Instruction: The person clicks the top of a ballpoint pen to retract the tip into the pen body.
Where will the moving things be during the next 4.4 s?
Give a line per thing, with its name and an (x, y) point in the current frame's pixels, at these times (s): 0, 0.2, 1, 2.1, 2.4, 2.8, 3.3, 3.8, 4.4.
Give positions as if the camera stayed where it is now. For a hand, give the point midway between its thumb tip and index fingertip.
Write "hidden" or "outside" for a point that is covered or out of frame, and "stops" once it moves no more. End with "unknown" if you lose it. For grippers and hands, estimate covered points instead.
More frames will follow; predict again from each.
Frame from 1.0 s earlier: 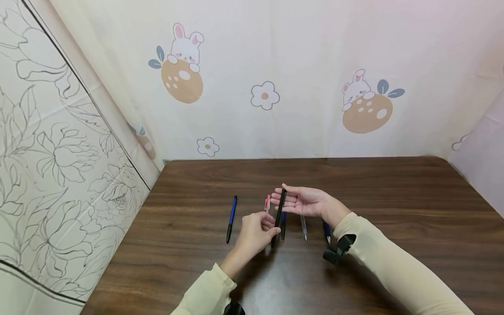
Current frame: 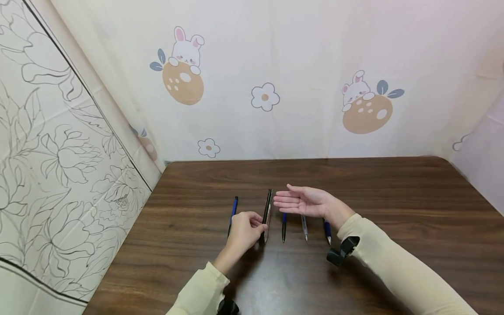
black pen: (265, 216) (262, 217) (253, 217) (249, 217) (250, 209) stops
left hand: (273, 226) (270, 226) (261, 227) (257, 226) (260, 224) (263, 222) (272, 226) (277, 228) (277, 228)
right hand: (290, 190) (291, 190) (294, 190) (295, 197) (297, 201) (296, 204) (295, 208) (294, 203) (293, 203)

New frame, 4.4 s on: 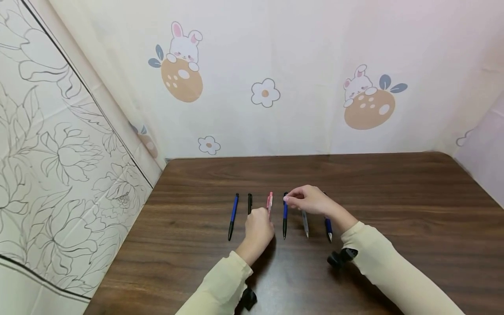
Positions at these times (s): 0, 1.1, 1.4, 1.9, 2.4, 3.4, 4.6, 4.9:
pink translucent pen: (269, 213) (271, 213) (273, 212) (275, 213) (278, 214) (282, 215) stops
left hand: (278, 225) (278, 224) (279, 224) (283, 224) (285, 224) (290, 225) (294, 223) (295, 224)
right hand: (293, 200) (293, 200) (294, 200) (294, 201) (293, 198) (290, 190) stops

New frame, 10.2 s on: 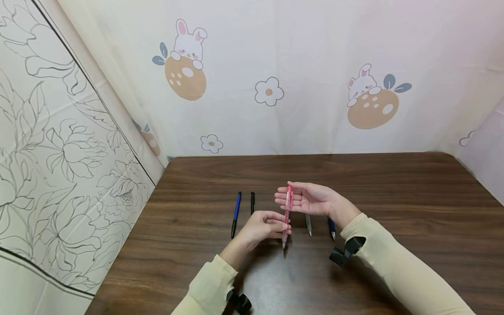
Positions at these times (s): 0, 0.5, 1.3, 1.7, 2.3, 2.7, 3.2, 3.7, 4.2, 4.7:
pink translucent pen: (287, 217) (282, 215) (276, 219) (273, 218) (269, 216) stops
left hand: (296, 225) (293, 224) (286, 225) (284, 225) (279, 225) (279, 224) (278, 223) (278, 218) stops
right hand: (291, 187) (295, 186) (301, 188) (301, 189) (299, 191) (300, 193) (300, 193) (301, 194) (299, 203) (296, 212)

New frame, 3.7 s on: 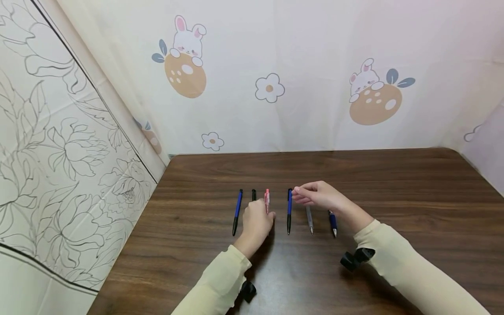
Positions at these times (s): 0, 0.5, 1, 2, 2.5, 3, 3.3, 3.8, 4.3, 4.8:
left hand: (279, 215) (281, 211) (280, 213) (278, 209) (278, 206) (277, 205) (276, 206) (274, 205) (275, 206) (279, 206)
right hand: (302, 192) (300, 201) (297, 209) (296, 219) (295, 220) (297, 219) (298, 218) (296, 210) stops

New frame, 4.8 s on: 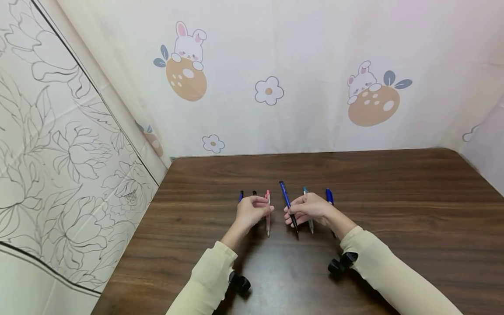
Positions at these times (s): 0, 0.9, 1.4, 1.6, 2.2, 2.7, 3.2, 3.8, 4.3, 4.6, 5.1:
blue pen with black grip: (289, 208) (291, 211) (289, 213) (287, 213) (284, 216) (281, 218) stops
left hand: (279, 206) (283, 203) (285, 198) (284, 195) (282, 187) stops
right hand: (294, 213) (296, 215) (294, 217) (292, 218) (289, 222) (286, 223) stops

